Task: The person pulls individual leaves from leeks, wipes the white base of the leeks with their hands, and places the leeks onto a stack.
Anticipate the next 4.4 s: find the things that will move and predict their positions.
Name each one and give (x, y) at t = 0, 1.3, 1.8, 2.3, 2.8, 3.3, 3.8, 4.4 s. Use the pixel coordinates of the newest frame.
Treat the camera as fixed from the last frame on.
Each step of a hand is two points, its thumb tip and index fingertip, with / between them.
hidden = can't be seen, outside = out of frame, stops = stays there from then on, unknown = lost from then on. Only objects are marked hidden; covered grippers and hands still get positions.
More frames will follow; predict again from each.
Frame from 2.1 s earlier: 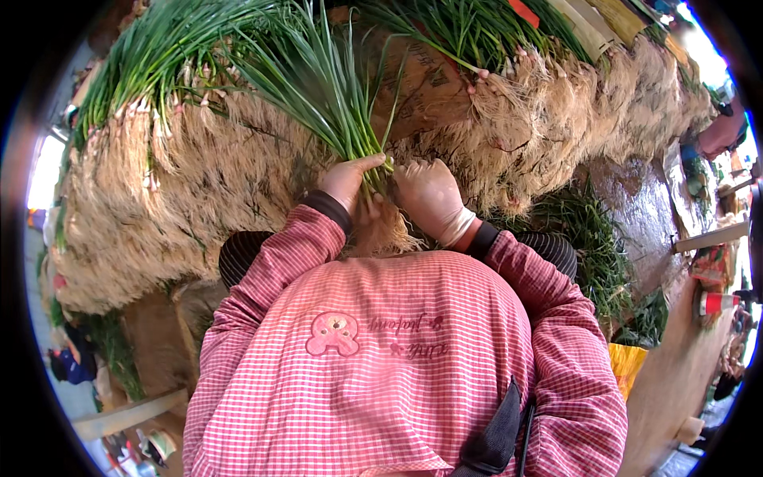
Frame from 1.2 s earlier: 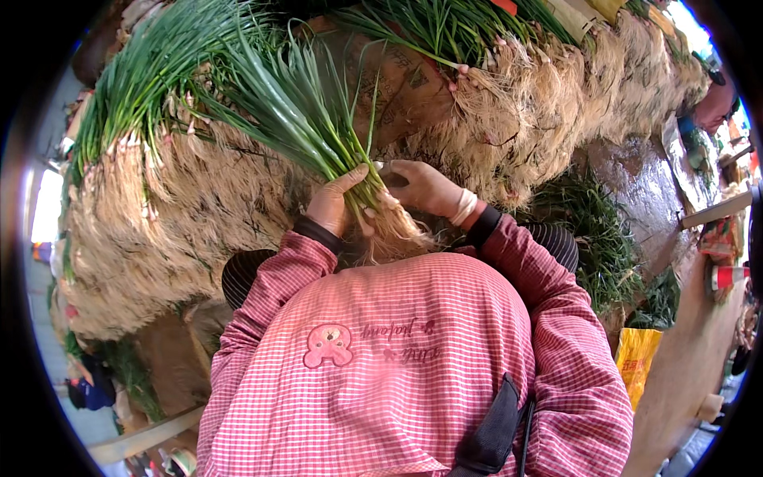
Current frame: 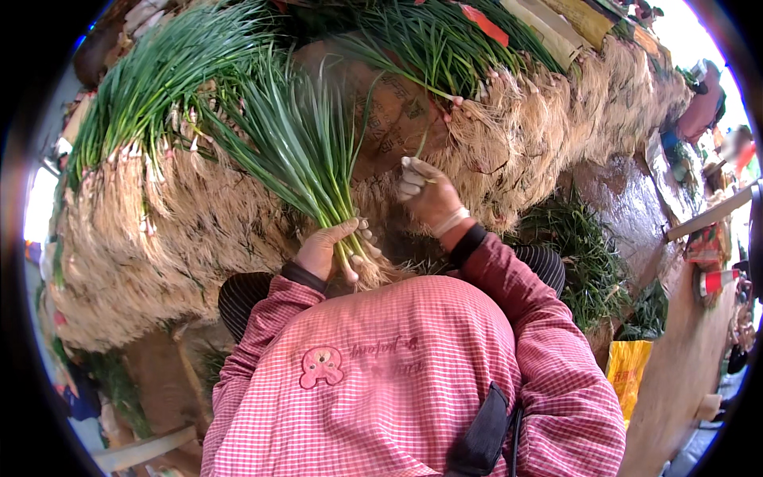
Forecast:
large bunch of leeks: (322, 185) (329, 169) (317, 169) (316, 168) (323, 180) (328, 186) (324, 178) (319, 165)
single leek: (423, 86) (348, 168) hidden hidden hidden hidden hidden hidden
single leek: hidden hidden hidden (394, 133) (366, 158) (375, 152) hidden hidden
left hand: (353, 221)/(363, 216) (360, 205)/(368, 213) (337, 197)/(355, 171) (345, 195)/(354, 174) (352, 209)/(363, 195) (356, 217)/(367, 223) (343, 209)/(361, 190) (348, 187)/(361, 186)
right hand: (414, 167)/(406, 165) (380, 198)/(376, 194) (427, 231)/(429, 227) (400, 166)/(409, 162) (371, 186)/(362, 188) (375, 158)/(368, 162) (380, 230)/(379, 229) (390, 195)/(394, 190)

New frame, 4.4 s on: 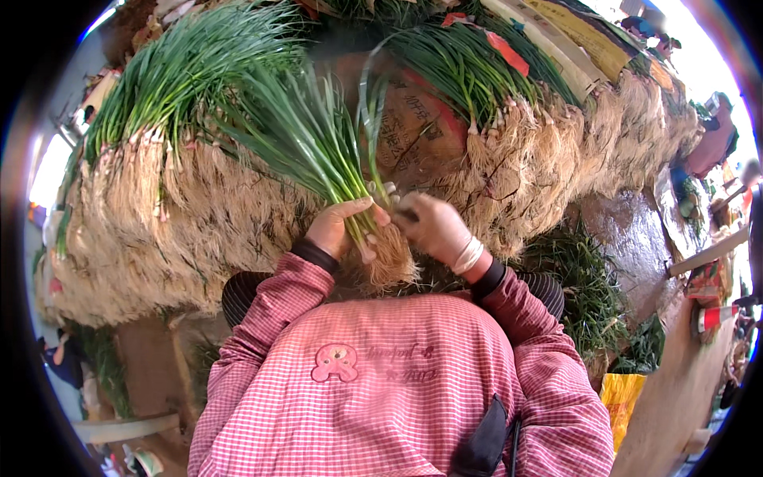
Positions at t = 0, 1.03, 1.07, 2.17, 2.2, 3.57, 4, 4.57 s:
large bunch of leeks: (336, 175) (346, 199) (347, 198) (311, 177) (315, 176) (346, 175) (348, 167) (347, 163)
left hand: (362, 199)/(374, 200) (370, 230)/(385, 216) (371, 229)/(387, 220) (342, 199)/(355, 181) (345, 199)/(359, 182) (365, 193)/(374, 171) (370, 176)/(381, 171) (375, 173)/(380, 172)
right hand: (401, 212)/(405, 207) (416, 237)/(409, 227) (413, 245)/(404, 233) (442, 138)/(450, 142) (435, 151)/(443, 154) (434, 236)/(422, 224) (539, 241)/(530, 228) (529, 256)/(523, 243)

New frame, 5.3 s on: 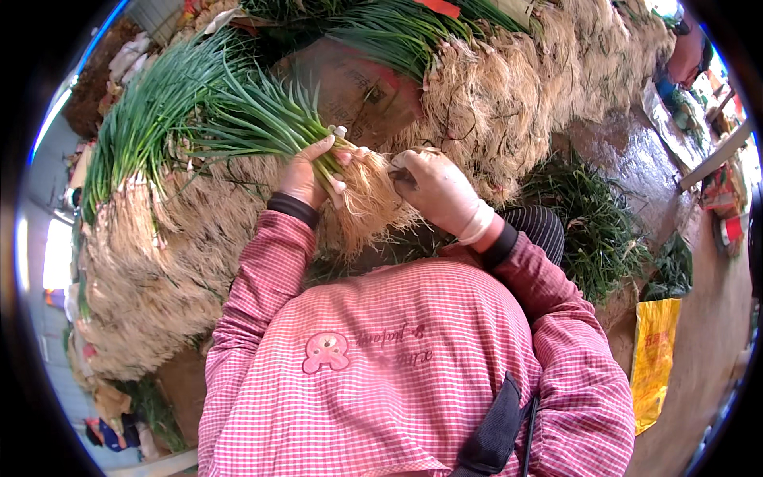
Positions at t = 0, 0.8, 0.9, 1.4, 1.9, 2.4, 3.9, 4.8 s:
large bunch of leeks: (303, 135) (234, 103) (214, 104) (135, 193) (108, 234) (95, 271) (288, 379) (304, 373)
left hand: (332, 137)/(342, 133) (283, 82)/(304, 75) (272, 68)/(298, 58) (154, 136)/(180, 115) (110, 183)/(124, 146) (80, 238)/(93, 192) (293, 366)/(303, 362) (311, 387)/(313, 386)
right hand: (398, 184)/(402, 166) (540, 94)/(532, 71) (425, 131)/(422, 93) (262, 174)/(235, 161) (255, 169)/(233, 164) (220, 185)/(198, 180) (300, 232)/(307, 226) (324, 226)/(323, 217)

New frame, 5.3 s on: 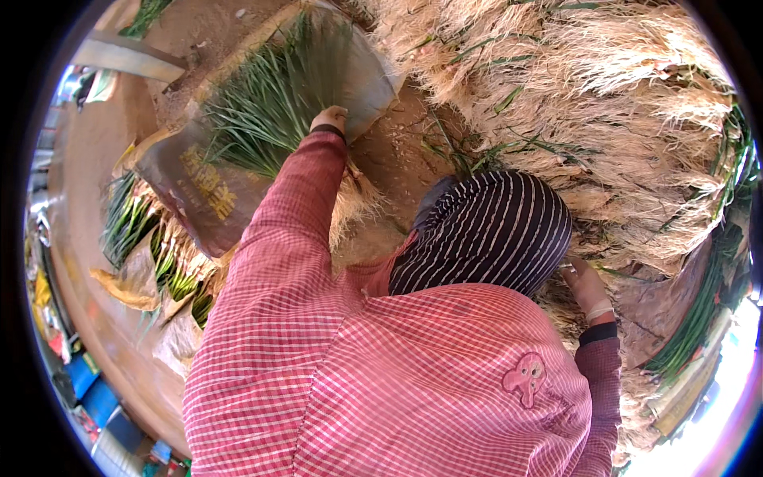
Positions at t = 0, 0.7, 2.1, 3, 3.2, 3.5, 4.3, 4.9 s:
large bunch of leeks: (292, 117) (285, 98) (371, 123) stops
left hand: (338, 116)/(343, 112) (329, 86)/(324, 89) (333, 102)/(329, 97) (355, 35)/(357, 26) (482, 60)/(490, 54) (562, 277)/(588, 270) (585, 304)/(592, 289) (601, 306)/(608, 289)
right hand: (564, 274)/(564, 261) (555, 252)/(557, 245) (550, 288)/(552, 276) (551, 279)/(549, 267) (579, 283)/(581, 269) (636, 367)/(646, 373) (651, 347)/(644, 338) (663, 345)/(662, 344)

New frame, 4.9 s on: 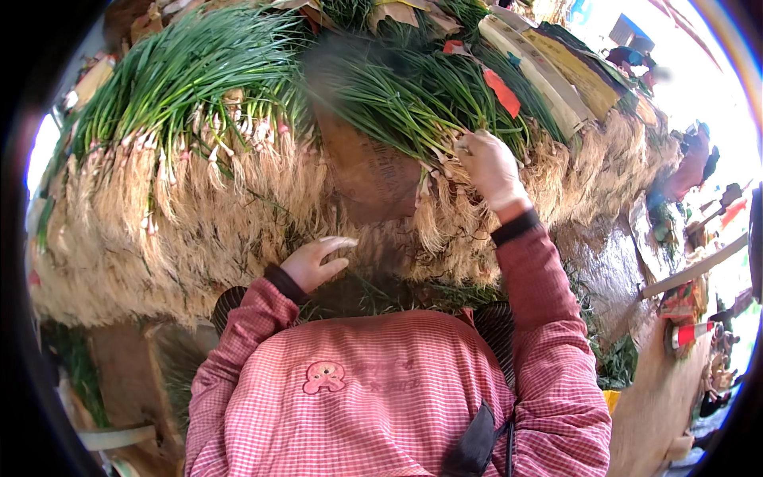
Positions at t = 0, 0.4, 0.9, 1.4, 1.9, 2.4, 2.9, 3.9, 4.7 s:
small bunch of leeks: hidden (360, 170) (358, 202) (367, 202) (294, 191) (323, 215) (319, 215) (334, 224) (332, 249)
left hand: (350, 263)/(355, 242) (361, 217)/(359, 215) (365, 253)/(363, 239) (362, 249)/(374, 262) (323, 202)/(342, 200) (367, 248)/(368, 249) (337, 241)/(349, 252) (359, 253)/(358, 244) (331, 267)/(354, 266)
right hand: (462, 149)/(466, 147) (373, 210)/(370, 202) (391, 200)/(384, 203) (370, 212)/(362, 213) (422, 161)/(436, 160) (363, 221)/(365, 221) (386, 258)/(386, 254) (368, 221)/(359, 225) (382, 273)/(369, 269)

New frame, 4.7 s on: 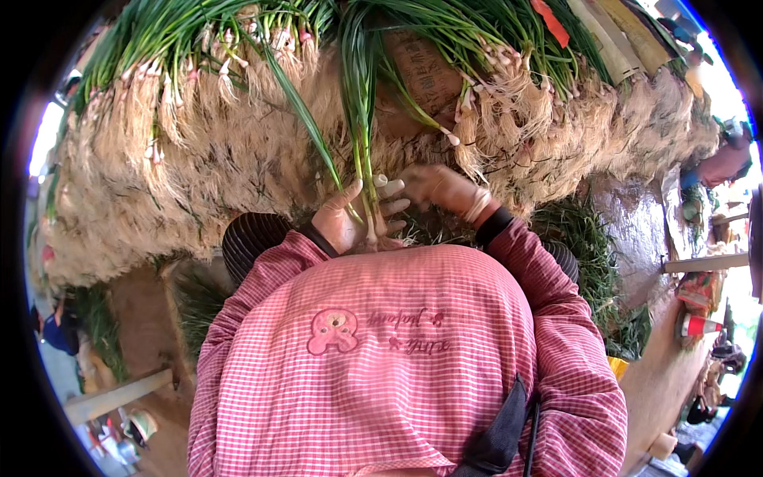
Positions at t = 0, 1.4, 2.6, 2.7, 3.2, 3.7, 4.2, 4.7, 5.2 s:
small bunch of leeks: (360, 161) (348, 175) (340, 148) (343, 147) (329, 101) (368, 128) (361, 126) (343, 97) (349, 106)
single leek: (420, 112) (420, 112) (420, 112) (420, 112) (403, 104) (394, 129) hidden hidden hidden
left hand: (359, 180)/(385, 180) (366, 215)/(378, 201) (345, 153)/(366, 146) (349, 156)/(366, 148) (358, 134)/(351, 114) (396, 167)/(390, 161) (384, 155)/(395, 141) (353, 111)/(368, 96) (364, 126)/(374, 113)
right hand: (415, 192)/(401, 186) (431, 204)/(424, 194) (386, 213)/(382, 207) (385, 215)/(382, 208) (426, 144)/(431, 139) (395, 150)/(407, 149) (423, 190)/(417, 188) (428, 210)/(423, 196) (419, 137)/(413, 116)

